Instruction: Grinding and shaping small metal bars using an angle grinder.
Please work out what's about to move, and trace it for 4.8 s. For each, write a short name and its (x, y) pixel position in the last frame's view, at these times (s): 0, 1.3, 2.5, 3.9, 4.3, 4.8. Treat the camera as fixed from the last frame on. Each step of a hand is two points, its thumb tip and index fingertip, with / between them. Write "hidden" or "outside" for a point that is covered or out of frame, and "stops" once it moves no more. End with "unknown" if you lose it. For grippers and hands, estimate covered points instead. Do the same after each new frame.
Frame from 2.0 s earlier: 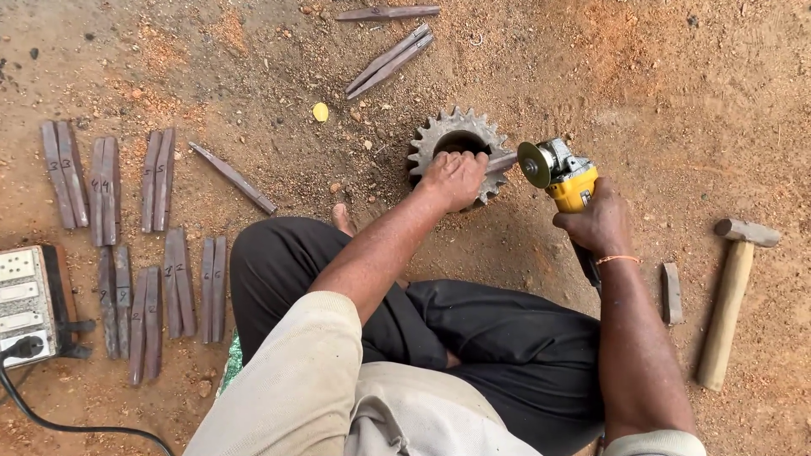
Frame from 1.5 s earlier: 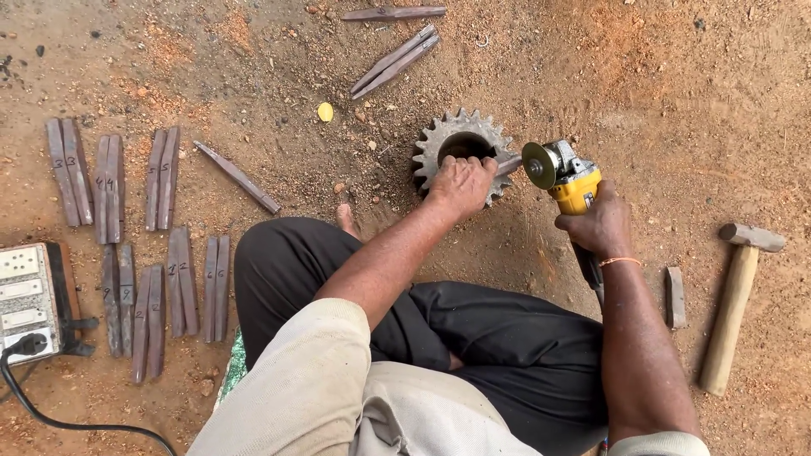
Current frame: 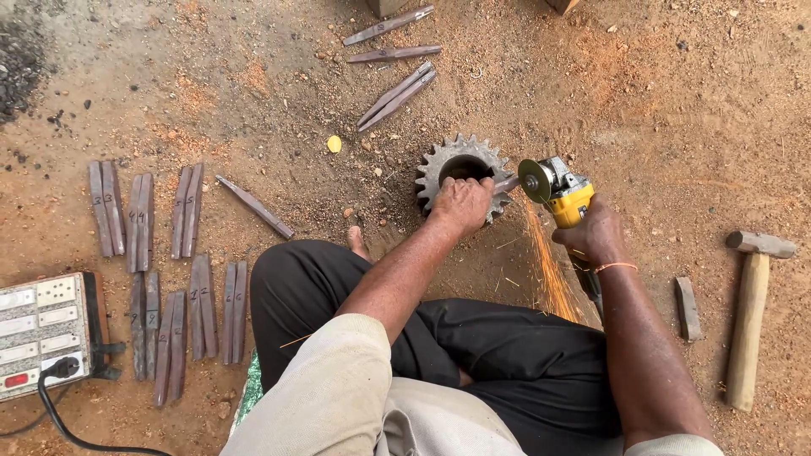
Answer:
yellow angle grinder: (570, 206) (639, 233) (664, 266) (589, 257) (583, 249) (583, 248)
tapered metal bar: (494, 189) (465, 229) (465, 229) (464, 171) (466, 169) (461, 165)
left hand: (472, 201)/(476, 188) (510, 269)/(502, 249) (522, 267)/(524, 244) (449, 123)/(458, 137) (462, 122)/(470, 138) (467, 118)/(476, 135)
right hand: (558, 239)/(588, 207) (603, 246)/(640, 216) (623, 273)/(662, 247) (574, 284)/(603, 251) (572, 279)/(600, 244) (573, 278)/(598, 243)

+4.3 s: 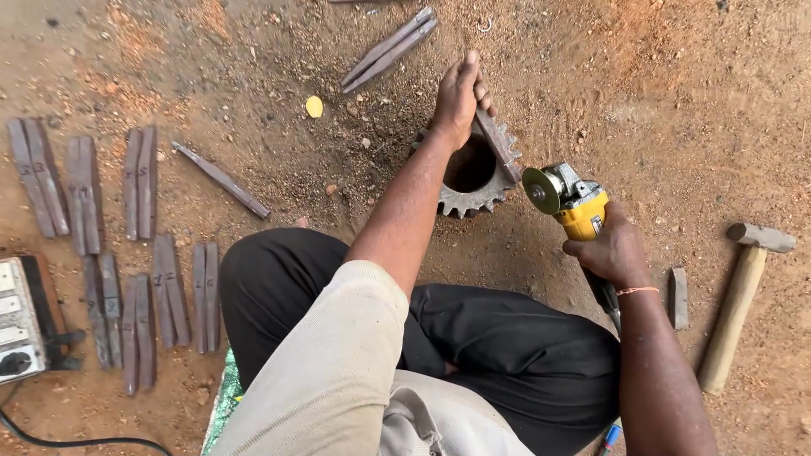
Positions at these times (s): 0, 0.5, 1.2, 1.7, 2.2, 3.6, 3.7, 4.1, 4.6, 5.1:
yellow angle grinder: (583, 218) (584, 218) (586, 218) (589, 212) (587, 203) (588, 203) (589, 202) (590, 204) (592, 205) (588, 200)
left hand: (471, 54)/(476, 75) (480, 50)/(486, 74) (480, 56)/(487, 74) (482, 57)/(488, 78) stops
right hand: (568, 249)/(600, 213) (570, 249)/(600, 213) (572, 251)/(603, 216) (576, 246)/(610, 204) (577, 239)/(608, 197) (582, 238)/(611, 200) (582, 240)/(612, 199) (583, 242)/(612, 202) (585, 244)/(614, 204) (582, 238)/(610, 199)

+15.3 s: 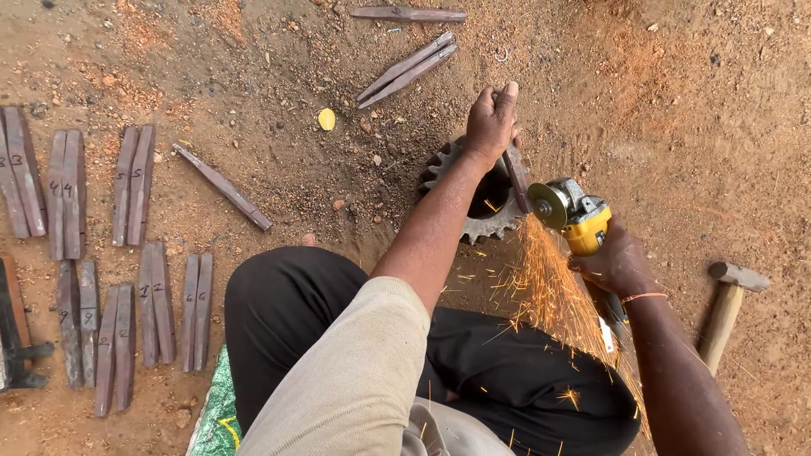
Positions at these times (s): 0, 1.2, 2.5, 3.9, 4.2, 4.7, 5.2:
yellow angle grinder: (587, 231) (583, 229) (606, 229) (642, 276) (616, 271) (603, 271) (584, 265)
tapered metal bar: (511, 161) (510, 159) (499, 147) (462, 219) (484, 211) (513, 178) (507, 180)
left hand: (514, 85)/(509, 102) (515, 84)/(509, 101) (493, 70)/(492, 85) (475, 158)/(469, 167) (484, 124)/(489, 136) (501, 92)/(504, 121) (500, 104)/(503, 124)
right hand: (572, 264)/(600, 226) (572, 259)/(599, 225) (582, 252)/(609, 216) (607, 286)/(636, 263) (592, 297)/(631, 260) (580, 295)/(613, 260) (567, 293)/(598, 262)

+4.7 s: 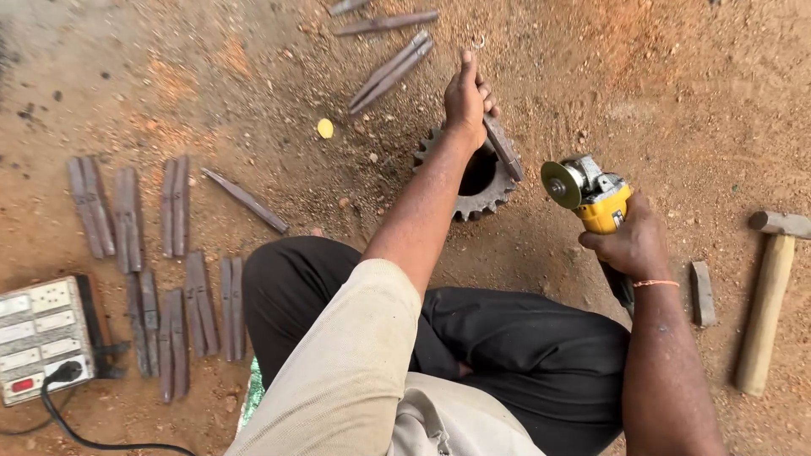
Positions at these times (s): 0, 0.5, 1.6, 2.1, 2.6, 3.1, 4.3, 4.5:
yellow angle grinder: (604, 213) (589, 213) (587, 215) (593, 215) (592, 215) (595, 214) (599, 208) (601, 208)
tapered metal bar: (495, 134) (496, 141) (500, 141) (503, 140) (504, 141) (505, 142) stops
left hand: (466, 54)/(477, 82) (474, 69)/(483, 88) (481, 70)/(491, 87) (486, 71)/(494, 84) (487, 72)/(495, 83) (488, 71)/(496, 87) (496, 71)/(502, 91) (498, 71)/(502, 91)

